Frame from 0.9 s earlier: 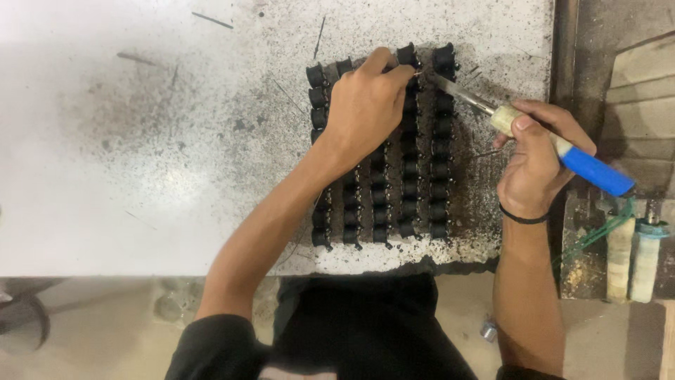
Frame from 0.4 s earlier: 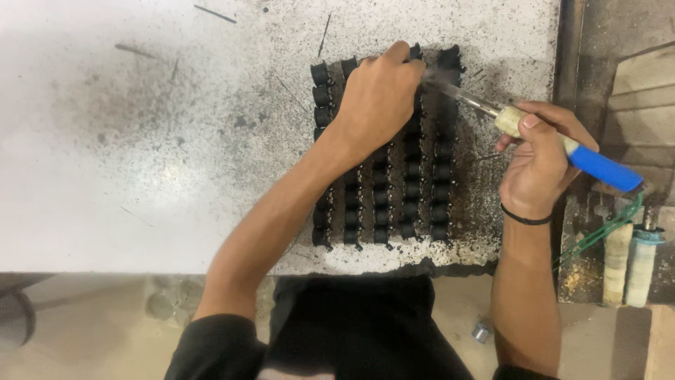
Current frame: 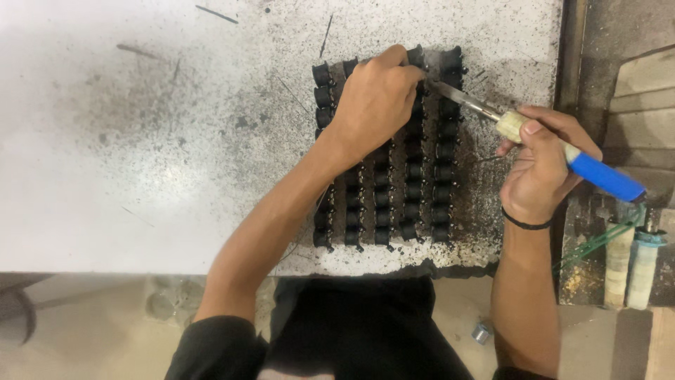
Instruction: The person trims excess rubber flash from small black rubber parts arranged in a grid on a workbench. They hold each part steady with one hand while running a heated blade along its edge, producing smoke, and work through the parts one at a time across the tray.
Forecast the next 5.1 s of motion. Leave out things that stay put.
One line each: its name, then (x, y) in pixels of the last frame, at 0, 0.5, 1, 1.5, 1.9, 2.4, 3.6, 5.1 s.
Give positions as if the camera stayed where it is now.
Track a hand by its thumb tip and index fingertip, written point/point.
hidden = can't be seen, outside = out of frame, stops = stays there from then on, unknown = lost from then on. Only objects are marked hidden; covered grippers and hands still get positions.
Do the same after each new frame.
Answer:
heated blade tool with blue and cream handle: (533, 137) (531, 135) (534, 162) (526, 163) (527, 162) (529, 165) (524, 192) (520, 187)
left hand: (418, 76)/(424, 71) (423, 70)/(425, 63) (420, 68)/(421, 63) (398, 111)/(416, 98) (408, 105)/(425, 93) (409, 113)/(415, 106) (391, 98)/(421, 72) (406, 130)/(411, 124)
right hand: (541, 125)/(528, 114) (534, 125)/(525, 110) (545, 158)/(536, 144) (528, 157)/(523, 143) (532, 156)/(524, 140) (539, 158)/(529, 144) (530, 188)/(527, 175) (529, 184)/(524, 168)

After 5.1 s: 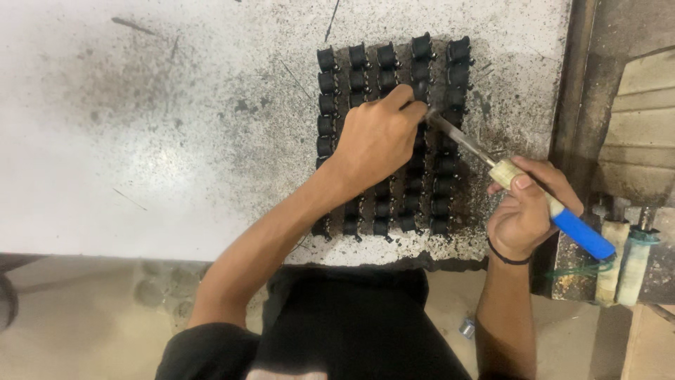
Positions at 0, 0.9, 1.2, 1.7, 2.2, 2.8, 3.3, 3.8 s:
heated blade tool with blue and cream handle: (520, 184) (515, 210) (522, 202) (519, 210) (515, 206) (516, 240) (519, 232) (513, 238)
left hand: (410, 121)/(415, 115) (403, 158)/(416, 141) (408, 153)/(412, 147) (406, 155)/(413, 147) (406, 148)/(413, 140) (398, 171)/(421, 139) (410, 176)/(414, 166) (409, 177)/(413, 167)
right hand: (529, 180)/(525, 165) (520, 210)/(527, 193) (534, 200)/(531, 187) (532, 212)/(539, 194) (528, 205)/(522, 189) (527, 242)/(544, 231) (531, 236)/(527, 218) (528, 238)/(530, 221)

